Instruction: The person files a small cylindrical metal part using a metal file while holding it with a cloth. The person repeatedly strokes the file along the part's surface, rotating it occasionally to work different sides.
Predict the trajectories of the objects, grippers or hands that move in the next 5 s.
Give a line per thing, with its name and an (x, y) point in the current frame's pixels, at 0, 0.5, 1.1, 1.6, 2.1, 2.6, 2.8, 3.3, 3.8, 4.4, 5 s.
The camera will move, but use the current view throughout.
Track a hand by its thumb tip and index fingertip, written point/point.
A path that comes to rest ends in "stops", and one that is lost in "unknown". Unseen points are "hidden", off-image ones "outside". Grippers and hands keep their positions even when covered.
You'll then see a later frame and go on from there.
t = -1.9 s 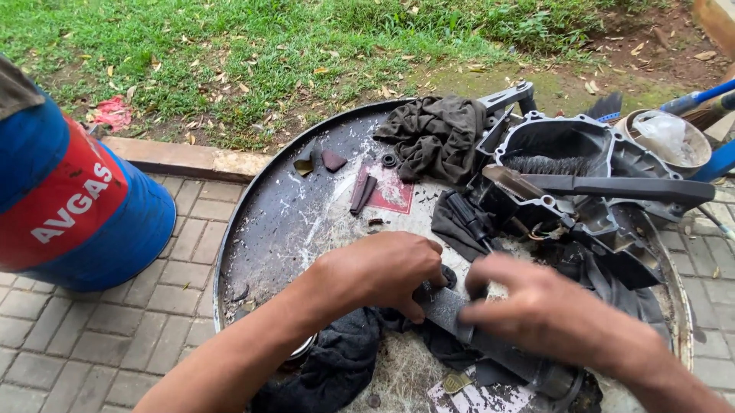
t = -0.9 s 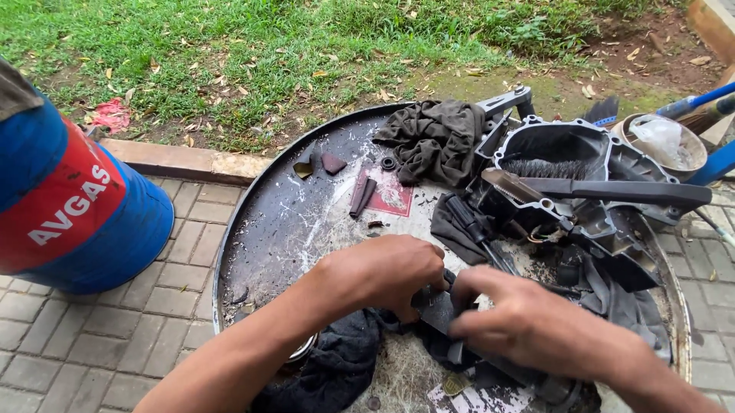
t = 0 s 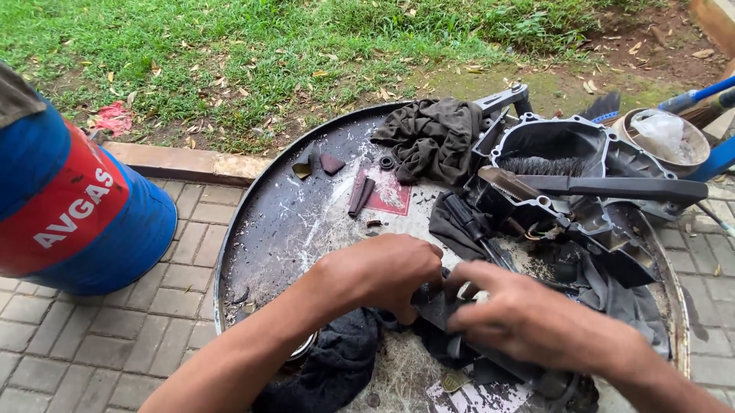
dark gray sandpaper piece: (455, 344) (463, 307) (442, 345) (451, 308) (432, 360) (445, 326) (440, 345) (464, 300) (450, 341) (454, 348) (459, 334)
flat metal shaft with cylindrical ends: (494, 350) (490, 336) (492, 346) (490, 335) (485, 342) (491, 337) (489, 342) (491, 333) stops
left hand: (405, 314)/(420, 293) (412, 321)/(435, 283) (406, 325)/(431, 285) (411, 323)/(424, 284) (410, 325)/(426, 290) (409, 324)/(418, 279) (412, 325)/(424, 285) stops
right hand: (462, 338)/(451, 330) (477, 307)/(470, 293) (447, 336)/(465, 329) (470, 309)/(472, 296) (448, 347)/(456, 341) (457, 319)/(462, 312) (443, 331)/(458, 325) (473, 305)/(466, 292) (465, 334)/(458, 326) (462, 337)/(458, 335) (474, 335)/(457, 325)

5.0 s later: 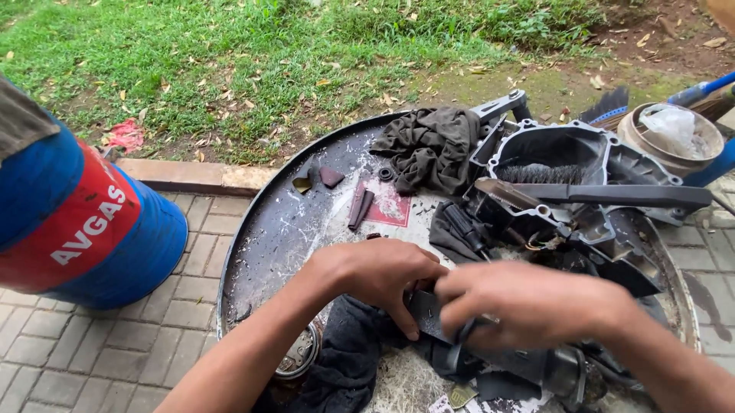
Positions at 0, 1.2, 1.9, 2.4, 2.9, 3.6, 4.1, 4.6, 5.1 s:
dark gray sandpaper piece: (459, 348) (468, 315) (459, 321) (466, 323) (468, 321) (464, 321) (450, 364) (460, 349) (464, 327)
left hand: (413, 343)/(429, 297) (415, 342)/(431, 292) (434, 296)/(437, 291) (459, 290)/(443, 274) (445, 280)/(439, 274) (442, 281)/(436, 273) (444, 278)/(436, 276) (456, 281)/(441, 277) (461, 278)/(438, 275)
right hand: (474, 348)/(456, 339) (468, 328)/(459, 321) (467, 324)/(453, 313) (471, 328)/(459, 315) (483, 318)/(469, 315) (484, 321)/(467, 315) (449, 354)/(453, 351) (476, 334)/(468, 337) (478, 322)/(468, 320)

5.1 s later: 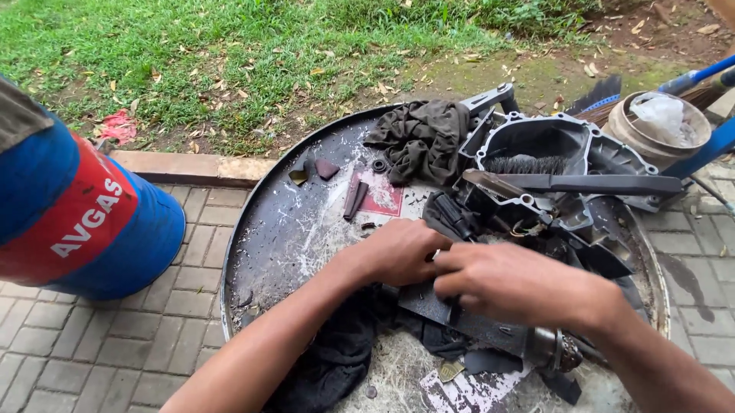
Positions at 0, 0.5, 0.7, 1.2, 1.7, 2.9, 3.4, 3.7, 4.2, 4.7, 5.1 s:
dark gray sandpaper piece: (452, 307) (456, 305) (441, 348) (448, 299) (447, 325) (441, 296) (433, 336) (432, 339) (430, 298) (448, 300) (450, 298)
left hand: (450, 264)/(430, 261) (447, 264)/(436, 263) (459, 266)/(433, 265) (437, 263)/(431, 260) (442, 262)/(434, 264) (441, 265)/(431, 262) (398, 314)/(413, 277) (400, 313)/(409, 278) (402, 315)/(409, 275) (402, 315)/(415, 278) (403, 315)/(408, 277)
right hand: (465, 303)/(456, 301) (468, 299)/(452, 298) (457, 346)/(443, 341) (460, 296)/(447, 292) (458, 310)/(459, 316) (455, 302)/(436, 296) (459, 323)/(447, 324) (452, 332)/(444, 327) (451, 302)/(433, 296) (466, 299)/(449, 297) (472, 293)/(458, 300)

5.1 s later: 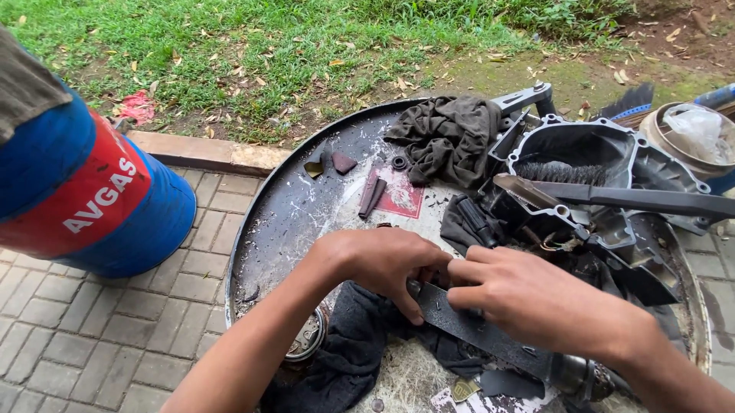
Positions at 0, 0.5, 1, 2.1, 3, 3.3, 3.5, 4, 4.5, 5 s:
dark gray sandpaper piece: (470, 311) (445, 327) (444, 347) (445, 300) (504, 308) (480, 303) (512, 310) (526, 315) (522, 320) (500, 283)
right hand: (493, 307)/(479, 314) (451, 315)/(461, 317) (435, 335)/(448, 335) (454, 300)/(452, 295) (494, 322)/(481, 306) (469, 318)/(464, 300) (501, 323)/(481, 295) (521, 324)/(497, 292) (525, 328)/(498, 299) (492, 295)/(472, 262)

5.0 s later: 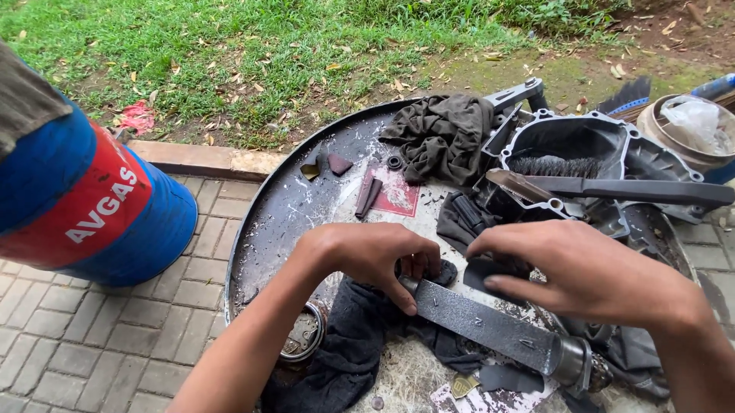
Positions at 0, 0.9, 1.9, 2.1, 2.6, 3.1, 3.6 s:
dark gray sandpaper piece: (494, 276) (444, 335) (483, 254) (484, 259) (473, 302) (471, 269) (468, 272)
rolled maroon sandpaper: (367, 197) (367, 197) (367, 197) (367, 197) (367, 197) (367, 201) (395, 186)
left hand: (411, 317)/(430, 278) (408, 320)/(417, 280) (418, 270)/(426, 265) (410, 211)/(410, 209) (379, 205)/(372, 199) (368, 206)/(353, 204) (404, 199)/(394, 200)
right hand: (486, 289)/(466, 257) (459, 336)/(450, 327) (483, 261)/(459, 238) (484, 268)/(462, 254) (459, 315)/(438, 297) (463, 273)/(457, 262) (432, 273)/(422, 200)

